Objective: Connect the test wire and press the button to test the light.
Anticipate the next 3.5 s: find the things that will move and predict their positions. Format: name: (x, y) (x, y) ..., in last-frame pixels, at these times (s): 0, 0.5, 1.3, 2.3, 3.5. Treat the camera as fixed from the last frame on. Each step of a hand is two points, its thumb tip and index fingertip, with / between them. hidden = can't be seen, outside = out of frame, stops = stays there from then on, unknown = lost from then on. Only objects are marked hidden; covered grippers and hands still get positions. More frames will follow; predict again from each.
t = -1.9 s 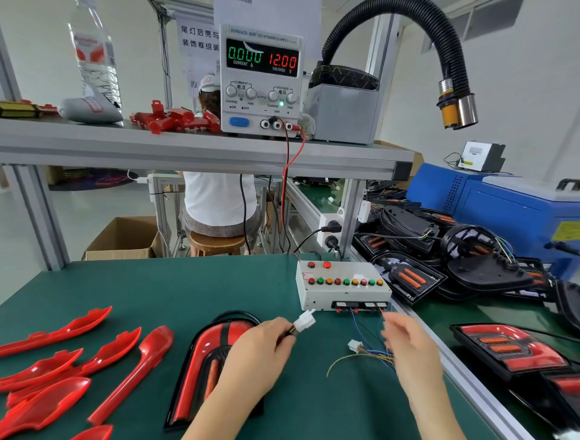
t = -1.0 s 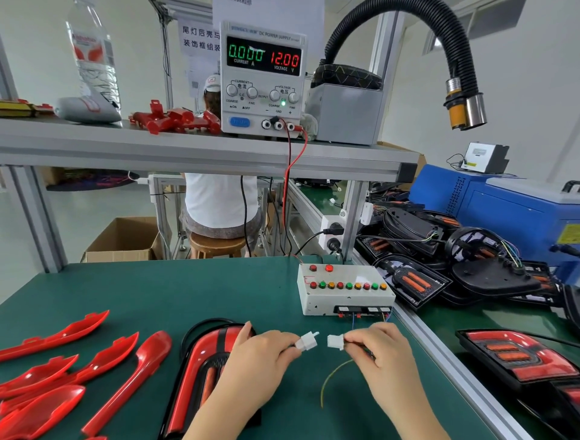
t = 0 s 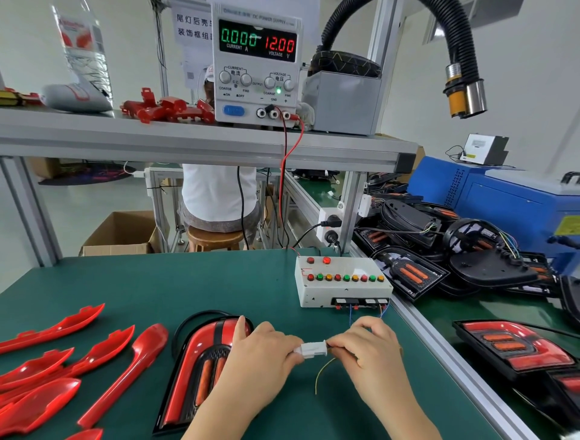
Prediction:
red and black tail light: (201, 370) (201, 370) (201, 370) (229, 370) (240, 375)
tail light's white plug on black cable: (307, 350) (309, 366) (312, 368) (337, 370) (337, 370)
colored test wires with white connector: (321, 348) (319, 365) (320, 368) (349, 371) (349, 371)
left hand: (300, 345)/(298, 345) (302, 356)/(293, 367) (304, 360)/(296, 368) (223, 352)/(209, 371) (226, 343)/(227, 349)
right hand: (329, 363)/(328, 352) (321, 365)/(316, 361) (320, 364)/(315, 362) (356, 342)/(342, 339) (277, 363)/(269, 334)

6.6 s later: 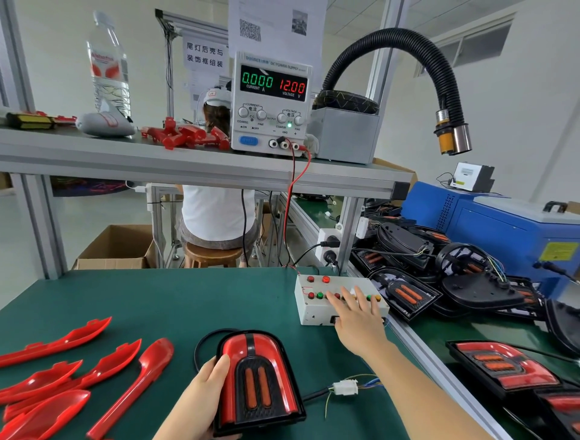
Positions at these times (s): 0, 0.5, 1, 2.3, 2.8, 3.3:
left hand: (228, 353)/(236, 354) (194, 410)/(206, 406) (225, 351)/(237, 353) (226, 347)/(232, 348) unknown
right hand: (338, 312)/(330, 287) (335, 309)/(328, 289) (336, 310)/(330, 288) (370, 311)/(369, 290) (373, 309)/(369, 289) (372, 314)/(372, 290)

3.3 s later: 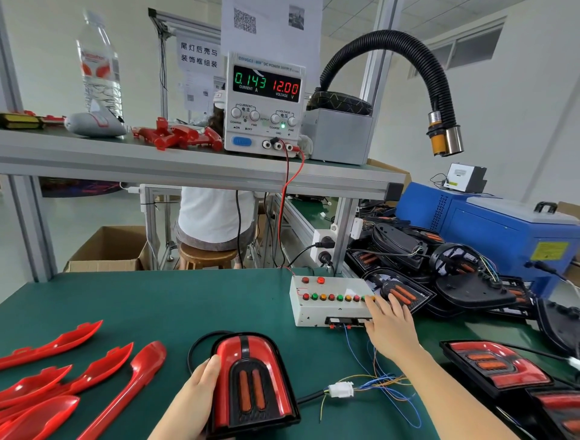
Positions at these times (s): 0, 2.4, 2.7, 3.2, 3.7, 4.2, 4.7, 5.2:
right hand: (367, 315)/(367, 291) (355, 312)/(351, 288) (342, 315)/(328, 287) (341, 312)/(324, 287) (336, 314)/(324, 288) (322, 316)/(315, 284) (327, 315)/(307, 286) (325, 312)/(305, 285)

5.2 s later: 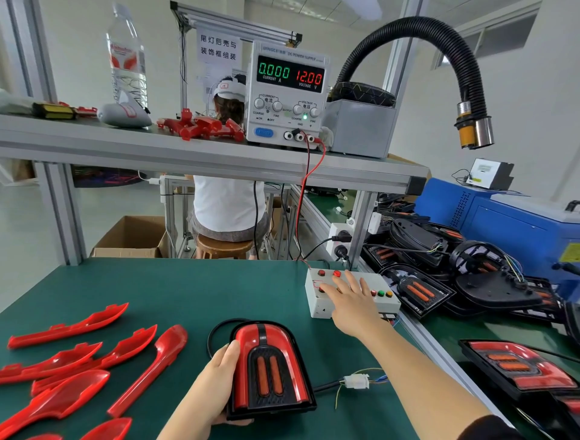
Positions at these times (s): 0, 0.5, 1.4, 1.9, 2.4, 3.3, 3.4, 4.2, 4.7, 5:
red and black tail light: (269, 368) (269, 369) (269, 369) (269, 368) (269, 369) (267, 369) (267, 370) (251, 375) stops
tail light's white plug on black cable: (353, 381) (353, 381) (353, 381) (353, 381) (353, 381) (353, 381) (351, 380) (341, 372) (339, 387) (340, 391)
colored test wires with white connector: (364, 381) (364, 381) (364, 381) (364, 381) (364, 381) (364, 381) (363, 380) (353, 372) (350, 388) (350, 393)
left hand: (234, 336)/(242, 347) (234, 336)/(244, 350) (235, 336)/(244, 347) (238, 340)/(247, 343) (236, 338)/(245, 345) (233, 338)/(242, 347) (234, 339)/(244, 347) (318, 355)/(319, 351) (323, 376)/(321, 372) (341, 391)/(327, 375)
right hand: (340, 305)/(321, 278) (340, 304)/(321, 277) (337, 300)/(319, 278) (335, 300)/(318, 277) (339, 307)/(320, 277) (340, 342)/(329, 342) (333, 367)/(325, 358) (335, 381)/(330, 367) (346, 386)/(343, 371) (348, 395)/(347, 396)

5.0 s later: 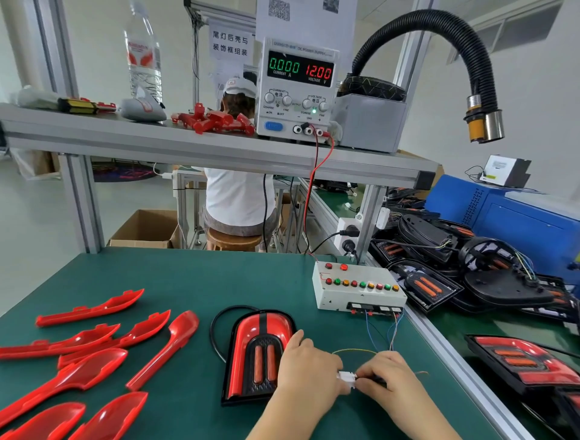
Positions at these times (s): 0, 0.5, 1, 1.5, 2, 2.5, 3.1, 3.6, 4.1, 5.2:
red and black tail light: (260, 357) (260, 357) (260, 357) (260, 357) (260, 357) (260, 357) (259, 355) (266, 361) (272, 360) (281, 377)
tail light's white plug on black cable: (344, 378) (345, 379) (345, 377) (346, 377) (342, 372) (338, 395) (327, 392) (326, 381) (325, 370) (328, 381)
colored test wires with white connector: (353, 379) (353, 380) (353, 377) (354, 377) (361, 362) (371, 356) stops
left hand: (345, 378)/(331, 363) (343, 372)/(330, 364) (343, 369)/(323, 367) (345, 371)/(327, 369) (344, 368)/(328, 365) (353, 375)/(342, 353) (217, 327)/(213, 346) (250, 337)/(232, 337) (255, 322)/(248, 332) (256, 316)/(249, 320)
right hand: (352, 382)/(351, 382) (354, 382)/(349, 379) (360, 397)/(358, 386) (357, 384)/(354, 381) (373, 367)/(368, 372) (385, 352)/(383, 336) (308, 399)/(305, 375) (325, 339)/(316, 336) (296, 348)/(297, 357) (299, 360)/(295, 365)

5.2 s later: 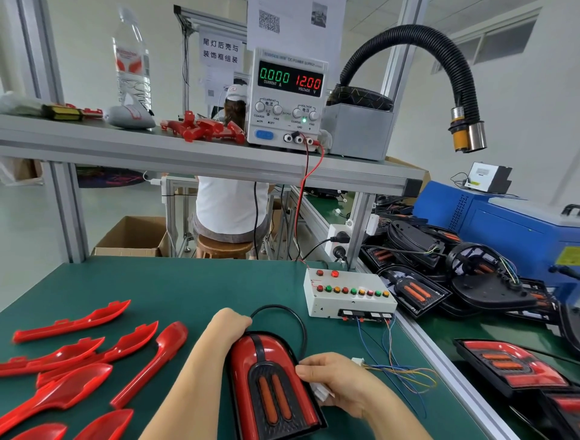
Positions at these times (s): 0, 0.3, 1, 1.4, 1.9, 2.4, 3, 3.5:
red and black tail light: (273, 388) (273, 389) (293, 378) (302, 375) (323, 335) (469, 325) (545, 359) (543, 362)
left hand: (247, 325)/(239, 330) (255, 332)/(248, 337) (246, 357)/(251, 351) (285, 399)/(274, 384) (300, 339)/(285, 317) (435, 317)/(437, 304) (508, 345)/(484, 325) (511, 338)/(484, 321)
right hand: (291, 370)/(287, 376) (291, 374)/(288, 378) (322, 359)/(309, 365) (332, 360)/(322, 358) (351, 355)/(341, 347) (503, 350)/(505, 344) (576, 378)/outside (562, 383)/outside

